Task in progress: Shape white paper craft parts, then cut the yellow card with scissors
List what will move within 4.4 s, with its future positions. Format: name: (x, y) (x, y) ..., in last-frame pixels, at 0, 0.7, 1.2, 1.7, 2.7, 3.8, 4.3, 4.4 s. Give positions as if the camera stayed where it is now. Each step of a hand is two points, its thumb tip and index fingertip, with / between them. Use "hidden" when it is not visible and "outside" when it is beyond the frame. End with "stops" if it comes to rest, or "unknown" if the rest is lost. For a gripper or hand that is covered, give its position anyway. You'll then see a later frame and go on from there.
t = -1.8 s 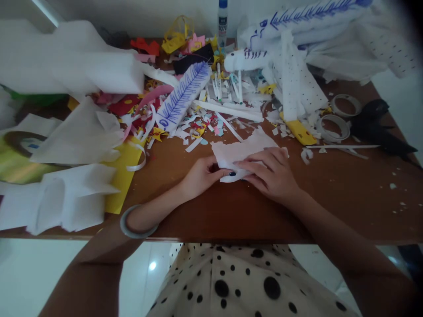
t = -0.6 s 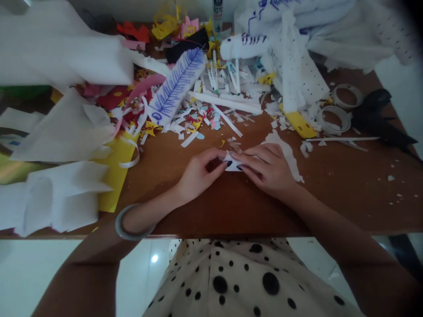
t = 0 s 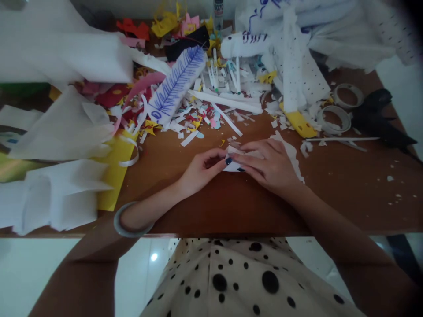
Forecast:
torn white paper sheet: (263, 155) (259, 158) (265, 163) (264, 162) (270, 161) (269, 158) (267, 154) (267, 154)
left hand: (233, 162)/(232, 163) (230, 162)/(229, 164) (234, 172)/(237, 172) (233, 173)/(238, 174) (234, 173)/(237, 174) (233, 172)/(237, 170) (230, 174)/(235, 171) (229, 174)/(235, 171)
right hand: (243, 165)/(232, 156) (241, 167)/(232, 157) (241, 167)/(238, 168) stops

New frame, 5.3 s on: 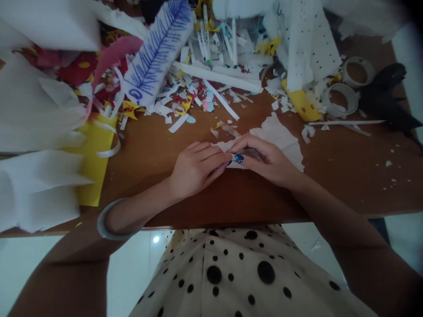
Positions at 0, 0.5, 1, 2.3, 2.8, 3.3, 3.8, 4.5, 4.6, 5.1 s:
torn white paper sheet: (267, 139) (267, 139) (267, 140) (266, 140) (265, 140) (265, 140) (260, 147) (261, 143) stops
right hand: (241, 159)/(233, 156) (240, 160)/(232, 156) (239, 160)/(233, 156) (240, 160)/(233, 157) (239, 160)/(232, 156) (239, 161)/(233, 157) (242, 156)/(234, 147) (240, 158)/(232, 155) (241, 156)/(232, 153) (238, 160)/(228, 158)

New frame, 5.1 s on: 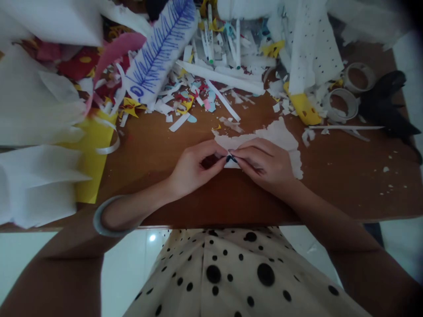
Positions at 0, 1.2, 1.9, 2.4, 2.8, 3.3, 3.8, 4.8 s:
left hand: (227, 160)/(229, 161) (227, 161)/(226, 165) (225, 164)/(224, 168) (225, 165)/(225, 168) (225, 164)/(225, 167) (225, 163)/(225, 167) (225, 163)/(225, 166) (223, 152)/(230, 147)
right hand: (238, 161)/(229, 159) (236, 160)/(232, 160) (236, 161)/(231, 160) (236, 161)/(231, 160) (239, 159)/(232, 160) (237, 160)/(231, 160) (238, 158)/(235, 160) (273, 132)/(290, 87)

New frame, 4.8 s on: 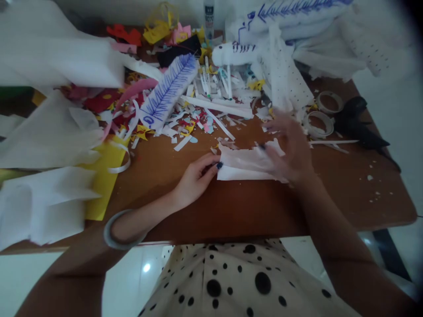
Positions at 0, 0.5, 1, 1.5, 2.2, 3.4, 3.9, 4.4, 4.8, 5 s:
torn white paper sheet: (250, 163) (249, 155) (258, 154) (257, 154) (258, 155) (260, 154) (259, 153) (258, 153) (261, 153) (261, 153)
roll of white tape: (319, 124) (319, 124) (319, 124) (319, 124) (319, 124) (318, 124) (328, 111) (235, 146) (240, 144) (243, 145)
left hand: (221, 167)/(227, 163) (212, 157)/(218, 155) (212, 177)/(230, 171) (216, 175)/(227, 170) (222, 184)/(231, 182) (220, 186)/(231, 177) (219, 183)/(229, 176) (216, 182)/(228, 179) (210, 173)/(226, 153) (215, 178)/(233, 154)
right hand: (261, 150)/(270, 116) (242, 167)/(242, 169) (246, 171)/(244, 174) (242, 168)/(243, 168) (244, 161)/(249, 159) (327, 130)/(322, 123) (328, 123)/(325, 116) (245, 160)/(242, 161) stops

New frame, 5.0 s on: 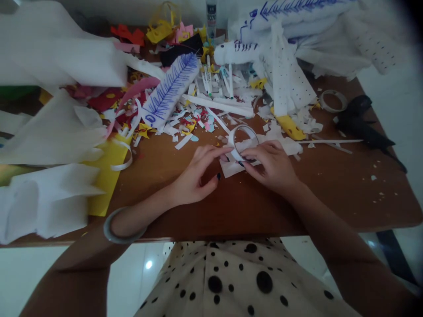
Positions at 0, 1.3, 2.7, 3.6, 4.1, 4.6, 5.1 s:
torn white paper sheet: (260, 151) (260, 151) (260, 151) (260, 151) (254, 159) stops
roll of white tape: (243, 144) (233, 157) (232, 163) (318, 123) (317, 127) stops
small white piece of tape: hidden hidden (229, 182) (222, 155) (230, 158) (222, 161) (223, 167)
left hand: (215, 176)/(233, 152) (221, 168)/(225, 165) (223, 187)/(221, 190) (216, 161)/(221, 154) (222, 169)/(231, 159) (219, 162)/(222, 158) (222, 167)/(214, 130)
right hand: (245, 161)/(242, 158) (232, 170)/(228, 170) (238, 176)/(234, 178) (318, 129)/(317, 120) (245, 156)/(238, 150) stops

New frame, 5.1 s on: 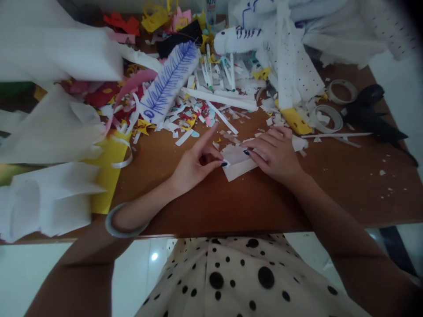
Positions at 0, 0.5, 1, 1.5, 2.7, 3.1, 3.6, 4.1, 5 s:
torn white paper sheet: (256, 153) (260, 151) (260, 151) (260, 151) (257, 153) (267, 153) stops
small white piece of tape: (225, 163) (232, 161) (230, 165) (229, 170) (189, 171) stops
left hand: (224, 163)/(215, 125) (224, 171)/(230, 139) (227, 171)/(228, 168) (228, 171)/(226, 172) (229, 186)/(241, 181) (232, 192)/(239, 187) (232, 194)/(239, 191) (232, 192)/(240, 190) (233, 192)/(236, 190)
right hand: (249, 151)/(244, 147) (241, 163)/(240, 163) (236, 165)/(232, 164) (238, 165)/(234, 163) (255, 147)/(253, 147) (242, 160)/(240, 162) (237, 159)/(234, 162) (235, 159)/(233, 161) (230, 161)/(233, 161)

